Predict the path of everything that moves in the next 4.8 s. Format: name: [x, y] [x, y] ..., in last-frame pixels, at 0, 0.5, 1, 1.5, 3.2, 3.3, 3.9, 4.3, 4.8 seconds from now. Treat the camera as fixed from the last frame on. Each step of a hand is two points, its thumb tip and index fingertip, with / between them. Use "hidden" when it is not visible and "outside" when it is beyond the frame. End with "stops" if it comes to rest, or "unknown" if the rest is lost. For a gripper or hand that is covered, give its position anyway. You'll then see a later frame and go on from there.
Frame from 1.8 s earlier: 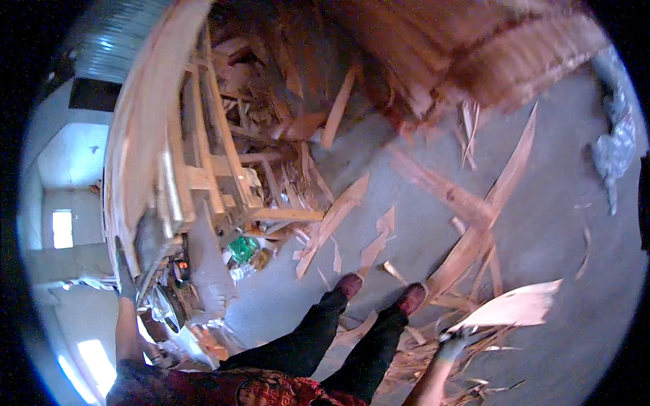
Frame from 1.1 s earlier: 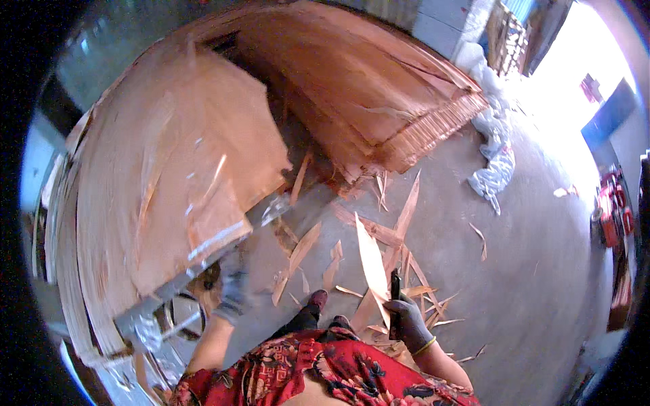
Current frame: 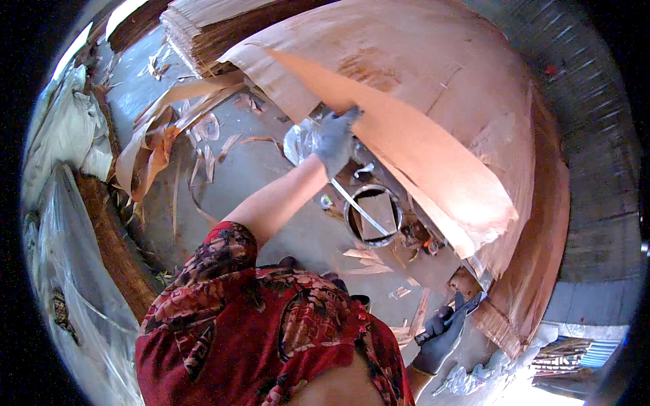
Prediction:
long tapered wood veneer strip: [401, 137] [367, 128] [359, 111] [360, 130] [354, 116] [355, 117] [351, 123] [350, 122] [347, 118]
black utility knife: [450, 319] [428, 207] [406, 191] [401, 178] hidden hidden [386, 165] [379, 187] [364, 201]
left hand: [358, 109]/[360, 103] [312, 92]/[313, 92] [309, 73]/[310, 75] [314, 110]/[302, 115] [386, 138]/[393, 131] [386, 140]/[394, 134] [381, 146]/[393, 136] [390, 145]/[401, 138] [389, 147]/[400, 139]
right hand: [464, 310]/[459, 294] [438, 196]/[430, 194] [413, 182]/[408, 181] [406, 175]/[401, 176] [389, 152]/[390, 155] [390, 154]/[393, 157] [377, 172]/[381, 175] [371, 191]/[376, 193] [359, 203]/[364, 207]

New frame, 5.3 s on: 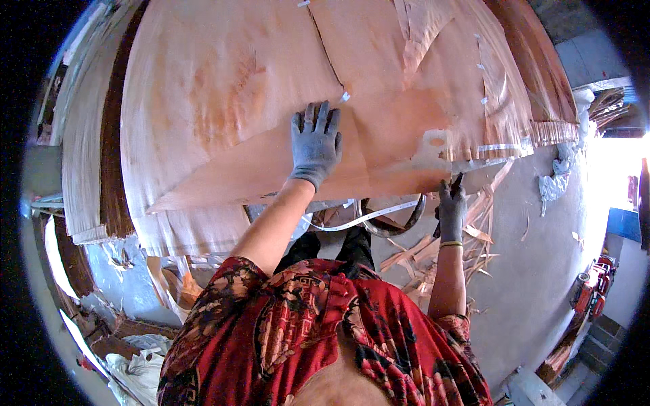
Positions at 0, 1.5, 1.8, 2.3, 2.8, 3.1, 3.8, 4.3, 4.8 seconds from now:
long tapered wood veneer strip: [274, 162] [263, 168] [256, 173] [230, 200] [140, 201] [144, 195] [109, 230] hidden hidden
black utility knife: [455, 187] [474, 188] [490, 192] [484, 161] [408, 179] [422, 164] [452, 122] [446, 122] [445, 127]
squarish veneer piece with a hole: hidden [420, 144] [433, 152] [400, 152] [352, 124] [355, 120] [395, 109] [386, 117] [389, 117]
left hand: [337, 135]/[335, 112] [353, 149]/[332, 99] [322, 155]/[307, 111] [236, 182]/[227, 178] [243, 172]/[233, 161] [216, 201]/[210, 186] [154, 232]/[147, 189] [339, 146]/[333, 95] [360, 141]/[353, 95]
right hand: [442, 186]/[448, 184] [475, 175]/[473, 186] [494, 175]/[491, 182] [478, 150]/[471, 144] [406, 155]/[397, 161] [407, 152]/[408, 150] [432, 118]/[437, 118] [431, 125]/[434, 123] [428, 129]/[431, 129]

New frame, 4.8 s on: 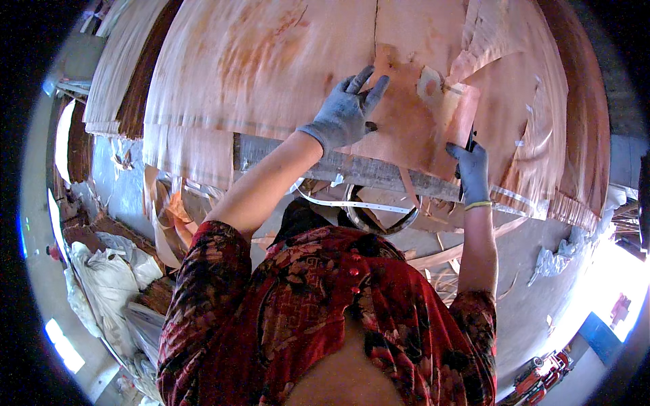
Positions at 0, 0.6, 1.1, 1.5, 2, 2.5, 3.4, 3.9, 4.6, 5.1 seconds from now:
black utility knife: [468, 152] [486, 144] [407, 95] [401, 89] [404, 117] [394, 164] [389, 117] [385, 119] [362, 168] [464, 168]
squarish veneer piece with a hole: [414, 117] [417, 122] [445, 117] [444, 116] [428, 112] [423, 121] [422, 120] [420, 119] [417, 123] [426, 121]
left hand: [376, 127]/[386, 80] [374, 123]/[382, 102] [384, 99]/[386, 95] [381, 100]/[386, 95] [384, 115]/[387, 99] [376, 130]/[378, 100] [366, 98]/[379, 84] [367, 99]/[381, 87] [377, 97]/[389, 93] [379, 125]/[384, 86]
right hand: [450, 146]/[454, 148] [476, 142]/[489, 132] [406, 95]/[412, 96] [400, 94]/[407, 91] [404, 121]/[408, 117] [392, 170]/[401, 156] [389, 102]/[391, 106] [379, 112]/[382, 119] [358, 174]/[367, 179] [431, 159]/[456, 166]

